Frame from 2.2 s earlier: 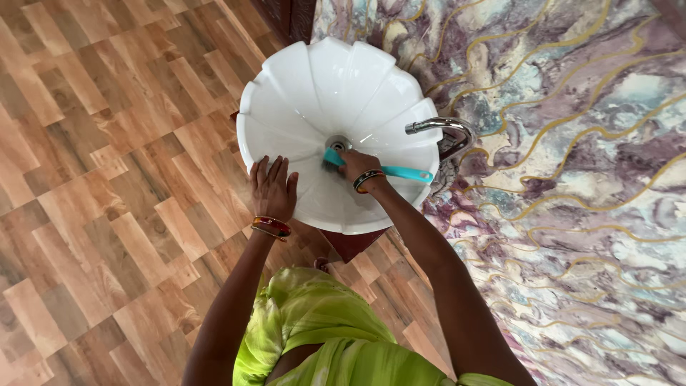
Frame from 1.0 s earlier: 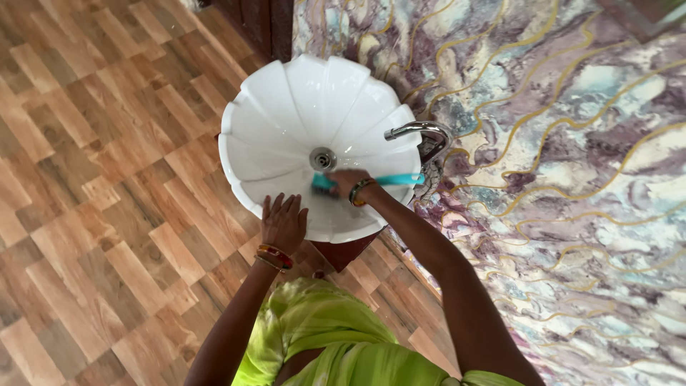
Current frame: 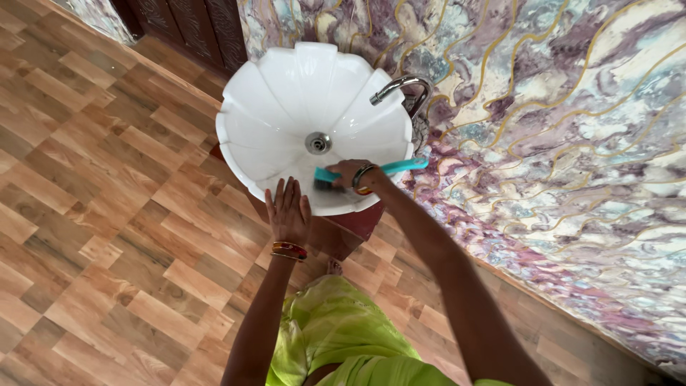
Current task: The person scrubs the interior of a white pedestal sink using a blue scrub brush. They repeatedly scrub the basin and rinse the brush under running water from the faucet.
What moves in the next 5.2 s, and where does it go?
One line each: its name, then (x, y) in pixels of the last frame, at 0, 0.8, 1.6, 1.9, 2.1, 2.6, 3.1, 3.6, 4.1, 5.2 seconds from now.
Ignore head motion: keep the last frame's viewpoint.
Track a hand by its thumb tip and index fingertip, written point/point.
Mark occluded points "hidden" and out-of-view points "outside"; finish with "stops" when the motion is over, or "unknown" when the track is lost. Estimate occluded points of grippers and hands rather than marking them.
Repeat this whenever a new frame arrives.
turquoise scrub brush: (371, 172) (348, 180) (334, 164) (310, 167) (333, 164) (324, 157) (323, 163) (290, 148) (275, 131) (351, 150)
left hand: (304, 197)/(295, 181) (256, 159)/(244, 139) (233, 99)/(215, 79) (241, 75)/(237, 61) (236, 69)/(235, 55) (229, 64)/(231, 51) (230, 60)/(235, 49) (223, 50)/(231, 41) (209, 34)/(229, 34) (229, 49)/(231, 33)
right hand: (332, 186)/(325, 171) (315, 206)/(304, 193) (297, 144)/(309, 130) (281, 145)/(291, 134) (307, 133)/(323, 122) (304, 131)/(319, 124) (309, 133)/(328, 129) (286, 123)/(301, 123) (271, 103)/(288, 106) (349, 128)/(365, 107)

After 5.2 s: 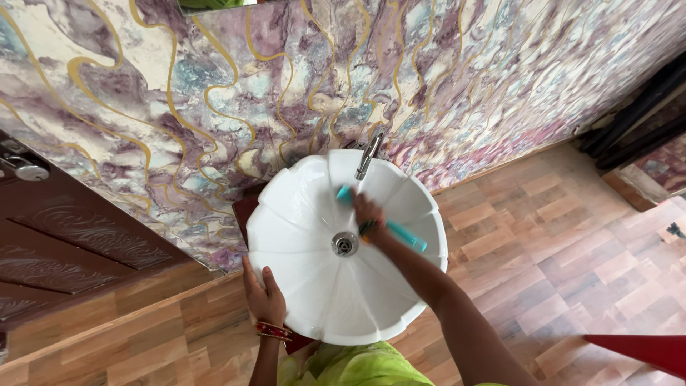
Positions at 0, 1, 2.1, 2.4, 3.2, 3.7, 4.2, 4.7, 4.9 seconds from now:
turquoise scrub brush: (382, 221) (378, 255) (440, 229) (443, 226) (410, 212) (392, 202) (391, 202) (387, 204) (382, 211)
left hand: (265, 267)/(243, 256) (271, 270)/(241, 257) (380, 210)/(374, 187) (375, 209)/(365, 188) (360, 249)/(342, 225) (359, 259)/(341, 234) (362, 261)/(345, 237) (364, 266)/(350, 241) (364, 265)/(350, 241)
right hand: (361, 211)/(354, 187) (347, 242)/(339, 225) (405, 223)/(402, 202) (406, 224)/(401, 204) (379, 206)/(375, 195) (364, 190)/(364, 185) (364, 196)/(351, 181) (357, 201)/(352, 182) (354, 211)/(345, 189)

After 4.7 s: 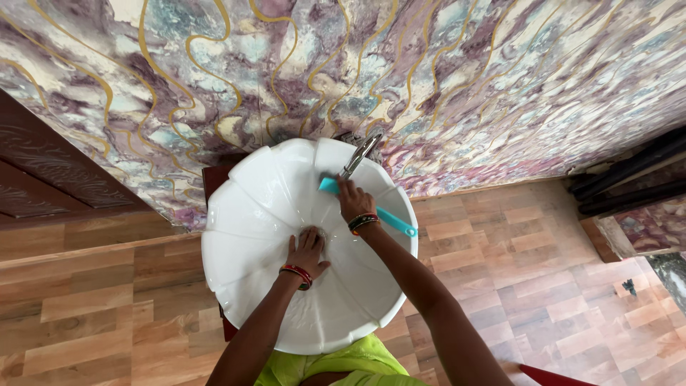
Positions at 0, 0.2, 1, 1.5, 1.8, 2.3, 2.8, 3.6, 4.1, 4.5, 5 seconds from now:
turquoise scrub brush: (368, 208) (361, 213) (383, 231) (328, 198) (328, 224) (307, 233) (373, 238) (315, 253) (282, 259) (362, 237) (269, 293)
left hand: (328, 264)/(320, 235) (328, 263)/(320, 234) (241, 256)/(232, 232) (236, 255)/(237, 239) (236, 251)/(237, 236) (233, 249)/(237, 237) (232, 253)/(235, 241) (231, 250)/(232, 242) (217, 250)/(208, 234) (201, 255)/(197, 234) (186, 268)/(198, 232)
right hand: (337, 196)/(338, 175) (332, 205)/(328, 180) (359, 210)/(356, 182) (304, 175)/(307, 148) (305, 208)/(302, 181) (296, 217)/(303, 187) (353, 213)/(362, 188) (295, 235)/(309, 213) (262, 237)/(265, 221) (338, 215)/(351, 200) (238, 266)/(247, 257)

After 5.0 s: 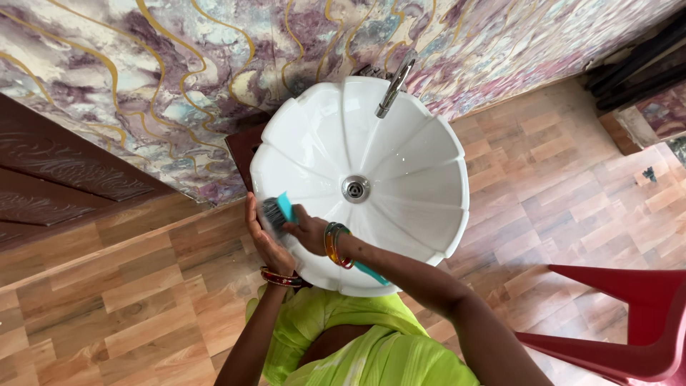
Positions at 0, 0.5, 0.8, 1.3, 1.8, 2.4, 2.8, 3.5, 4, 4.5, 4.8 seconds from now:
turquoise scrub brush: (327, 244) (356, 232) (387, 221) (367, 218) (420, 159) (389, 224) (397, 213) (398, 176) (419, 179) (434, 182) (404, 136)
left hand: (255, 233)/(252, 197) (258, 229)/(253, 196) (258, 227)/(252, 196) (269, 216)/(262, 200) (287, 222)/(274, 200) (305, 257)/(291, 239) (311, 266)/(288, 261) (326, 270)/(298, 266) stops
right hand: (292, 224)/(296, 214) (335, 227)/(329, 212) (354, 220)/(349, 203) (343, 216)/(341, 202) (393, 153)/(374, 128) (373, 241)/(339, 215) (376, 233)/(347, 211) (370, 183)/(347, 166) (403, 224)/(378, 214) (438, 231)/(411, 228) (395, 184)/(377, 180)

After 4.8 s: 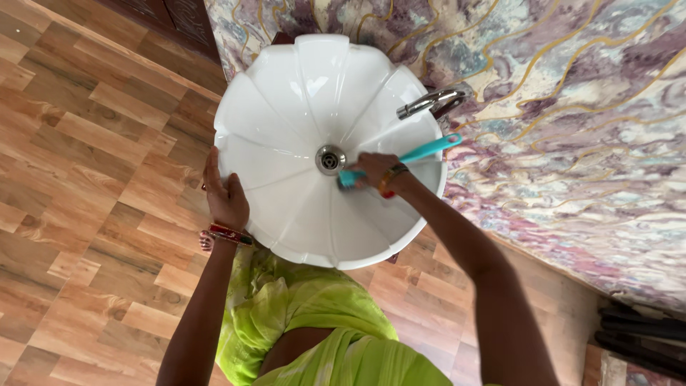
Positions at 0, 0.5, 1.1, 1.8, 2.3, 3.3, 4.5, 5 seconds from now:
turquoise scrub brush: (400, 159) (367, 213) (374, 176) (345, 179) (343, 180) (331, 142) stops
left hand: (231, 175)/(214, 145) (232, 178)/(214, 149) (234, 180)/(215, 153) (248, 178)/(240, 154) (319, 219)/(327, 202) (269, 159)/(266, 141) (369, 180)/(364, 147) (403, 191)/(402, 166)
right hand: (357, 186)/(347, 170) (329, 240)/(313, 218) (339, 162)/(329, 143) (395, 121)/(390, 119) (391, 129)/(386, 127) (315, 187)/(305, 198) (388, 117)/(378, 119) (399, 171)/(395, 178)

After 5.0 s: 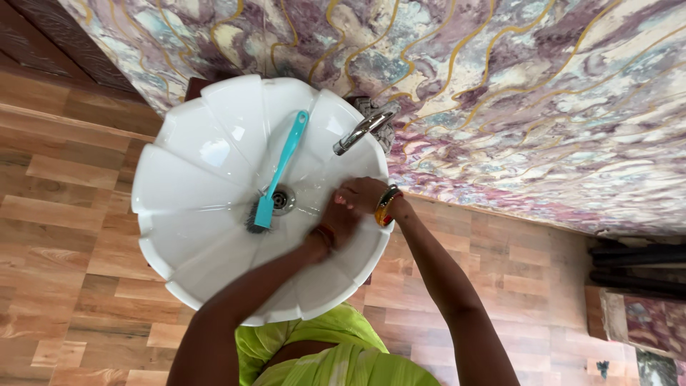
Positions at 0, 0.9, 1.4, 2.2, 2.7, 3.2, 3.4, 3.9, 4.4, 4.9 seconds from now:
turquoise scrub brush: (280, 172) (344, 190) (362, 185) (345, 173) (251, 254) (277, 274) (343, 203) (351, 208) (367, 187) (377, 173)
left hand: (354, 209)/(348, 183) (247, 237)/(228, 197) (337, 203)/(327, 169) (189, 220)/(161, 194) (123, 255)/(133, 213) (119, 257)/(132, 213) (142, 244)/(135, 215) (177, 233)/(142, 214) (181, 237)/(152, 213) (180, 232)/(158, 208)
right hand: (343, 194)/(342, 200) (336, 195)/(328, 168) (358, 182)/(344, 163) (338, 176)/(326, 147) (237, 263)/(216, 242) (269, 288)/(242, 274) (335, 214)/(310, 196) (335, 217)/(314, 206) (354, 188)/(334, 172) (365, 177)/(348, 154)

